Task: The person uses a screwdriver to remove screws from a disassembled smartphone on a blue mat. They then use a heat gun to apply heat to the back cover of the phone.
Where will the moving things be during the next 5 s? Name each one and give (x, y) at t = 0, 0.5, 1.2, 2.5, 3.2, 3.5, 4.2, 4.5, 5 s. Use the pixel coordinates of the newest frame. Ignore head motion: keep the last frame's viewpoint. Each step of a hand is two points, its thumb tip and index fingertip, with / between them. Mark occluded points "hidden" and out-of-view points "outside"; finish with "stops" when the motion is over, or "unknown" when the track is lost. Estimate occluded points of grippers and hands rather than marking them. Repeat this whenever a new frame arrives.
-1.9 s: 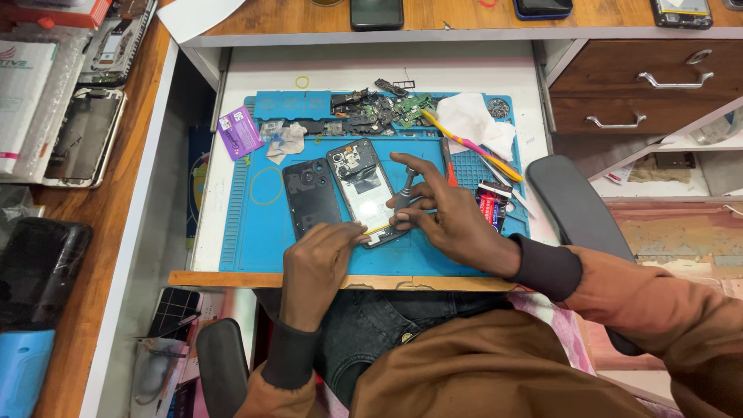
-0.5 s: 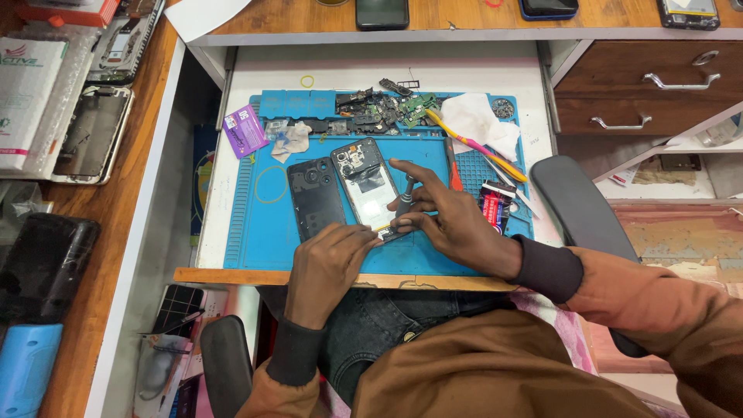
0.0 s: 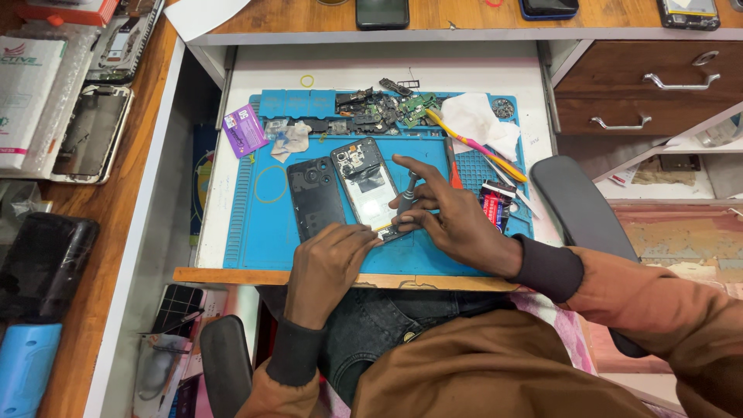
left hand: (373, 244)/(372, 236) (373, 244)/(372, 236) (374, 244)/(373, 236) (374, 245)/(372, 237) (373, 246)/(374, 234) (378, 247)/(375, 236) (388, 251)/(389, 235) (378, 254)/(387, 230) (377, 257)/(387, 231)
right hand: (412, 212)/(399, 158) (409, 212)/(399, 158) (411, 212)/(399, 158) (408, 220)/(391, 171) (411, 205)/(406, 150) (411, 207)/(406, 152) (410, 208)/(405, 152) (413, 214)/(393, 165) (409, 206)/(403, 150)

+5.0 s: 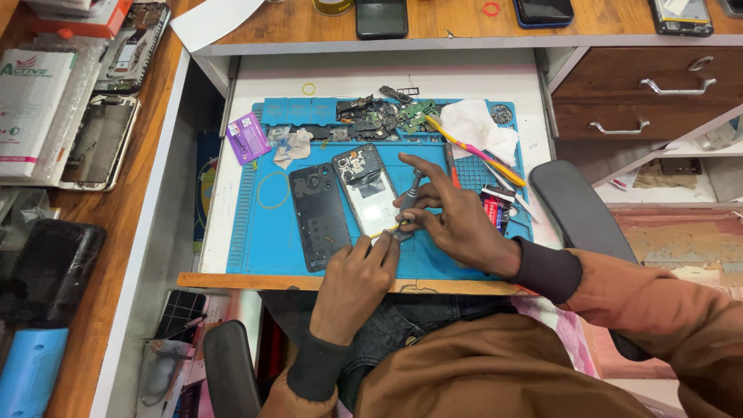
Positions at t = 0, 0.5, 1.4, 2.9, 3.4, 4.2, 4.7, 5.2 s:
grey precision screwdriver: (410, 197) (414, 195) (413, 198) (410, 204) (406, 226) (400, 227) stops
left hand: (380, 262)/(389, 236) (393, 256)/(392, 240) (394, 254)/(390, 241) (394, 254)/(392, 241) (391, 253)/(390, 242) (385, 244)/(382, 238) (371, 242)/(378, 231) (384, 246)/(379, 243)
right hand: (411, 212)/(404, 157) (411, 212)/(408, 155) (410, 212)/(407, 156) (414, 218)/(403, 162) (426, 240)/(384, 231) (409, 233)/(380, 218) (405, 245)/(375, 221) (414, 229)/(374, 218)

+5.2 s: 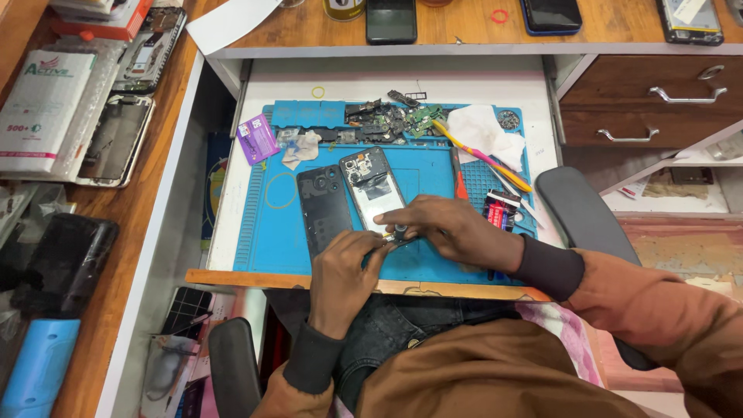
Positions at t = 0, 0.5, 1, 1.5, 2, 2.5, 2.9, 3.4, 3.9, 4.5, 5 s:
grey precision screwdriver: (399, 231) (400, 232) (398, 223) (403, 213) (407, 219) (406, 220) (402, 212) (399, 216) (396, 232) stops
opened smartphone with exposed battery: (376, 196) (373, 197) (371, 198) (370, 198) (374, 197) (374, 196) (374, 200) (373, 200) (372, 199) (367, 201) (353, 203)
left hand: (388, 247)/(383, 243) (380, 244)/(378, 238) (377, 241)/(377, 237) (385, 245)/(378, 241) (386, 243)/(382, 234) (388, 243)/(384, 235) (361, 234)/(352, 212) (372, 240)/(365, 219) (371, 236)/(365, 220) (371, 235)/(363, 220) (335, 231)/(349, 214)
right hand: (418, 231)/(378, 219) (406, 246)/(382, 216) (412, 227)/(376, 204) (409, 226)/(402, 178) (412, 232)/(407, 183) (410, 234)/(405, 190) (411, 223)/(395, 179) (405, 228)/(388, 182) (403, 247)/(378, 213) (401, 239)/(373, 216) (406, 240)/(372, 216)

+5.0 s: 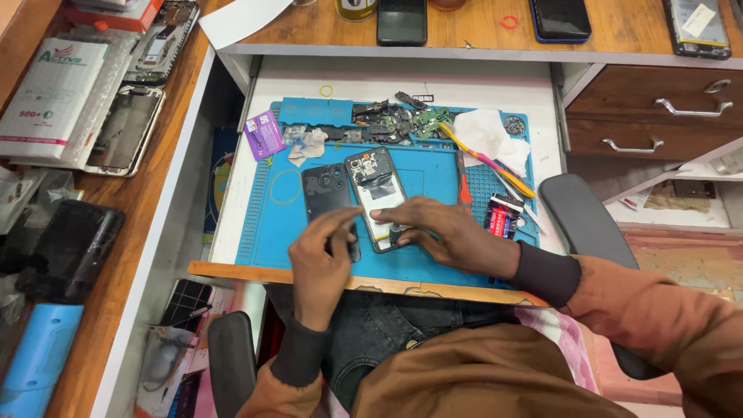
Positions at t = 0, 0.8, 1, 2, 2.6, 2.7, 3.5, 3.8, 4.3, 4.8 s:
grey precision screwdriver: (397, 229) (318, 193) (317, 182) (328, 176) (324, 179) (324, 179) (325, 181) (324, 183) (357, 181) (388, 205)
left hand: (339, 229)/(354, 211) (292, 220)/(292, 212) (292, 221)/(295, 213) (317, 226)/(301, 209) (310, 219)/(305, 214) (311, 219)/(307, 214) (309, 219)/(305, 214) (310, 219)/(306, 214) (304, 219)/(303, 212) (314, 219)/(310, 215)
right hand: (410, 239)/(377, 214) (317, 213)/(303, 155) (316, 205)/(307, 148) (326, 189)/(325, 134) (321, 195)/(321, 136) (323, 195)/(321, 136) (325, 196)/(322, 135) (327, 199)/(318, 142) (355, 199)/(358, 132) (399, 216)/(379, 168)

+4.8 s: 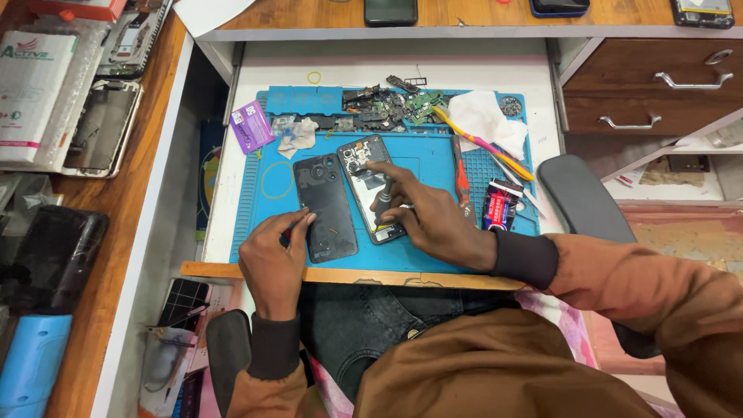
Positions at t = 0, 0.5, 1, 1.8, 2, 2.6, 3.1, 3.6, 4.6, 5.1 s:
grey precision screwdriver: (383, 199) (376, 209) (373, 219) (383, 196) (382, 197) (382, 198) (384, 198) (373, 218) (366, 219) (365, 220)
left hand: (307, 214)/(302, 210) (307, 216)/(302, 212) (304, 215)/(301, 210) (320, 224)/(324, 215) (333, 232)/(338, 223) (356, 248)/(366, 232) (353, 255)/(363, 237) (342, 242)/(354, 228) (343, 235)/(348, 224) (347, 235)/(348, 224)
right hand: (395, 209)/(374, 160) (394, 218)/(362, 176) (395, 221)/(351, 204) (379, 206)/(375, 153) (378, 208)/(375, 154) (383, 208)/(375, 153) (383, 207)/(379, 151) (392, 222)/(354, 199) (378, 226)/(345, 213) (375, 228)/(344, 214)

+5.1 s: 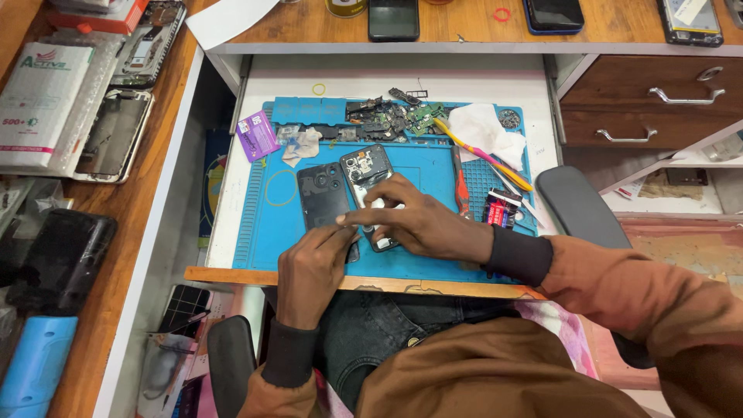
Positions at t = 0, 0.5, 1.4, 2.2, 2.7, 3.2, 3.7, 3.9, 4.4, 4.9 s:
grey precision screwdriver: (368, 226) (368, 228) (401, 174) (386, 202) (425, 182) (419, 144) (381, 131) (378, 132) (380, 117) (367, 130)
left hand: (350, 241)/(351, 230) (348, 237)/(349, 228) (353, 236)/(348, 225) (366, 242)/(362, 232) (359, 238)/(360, 228) (369, 242)/(366, 233) (367, 241)/(368, 233) (366, 241)/(367, 232) (356, 244)/(368, 227) (368, 242)/(371, 231)
right hand: (378, 234)/(347, 220) (383, 232)/(346, 217) (401, 184)/(417, 127) (386, 217)/(388, 156) (419, 195)/(423, 138) (415, 156)/(423, 102) (378, 145)/(379, 92) (374, 149)/(375, 93) (376, 128)/(389, 79) (362, 143)/(371, 91)

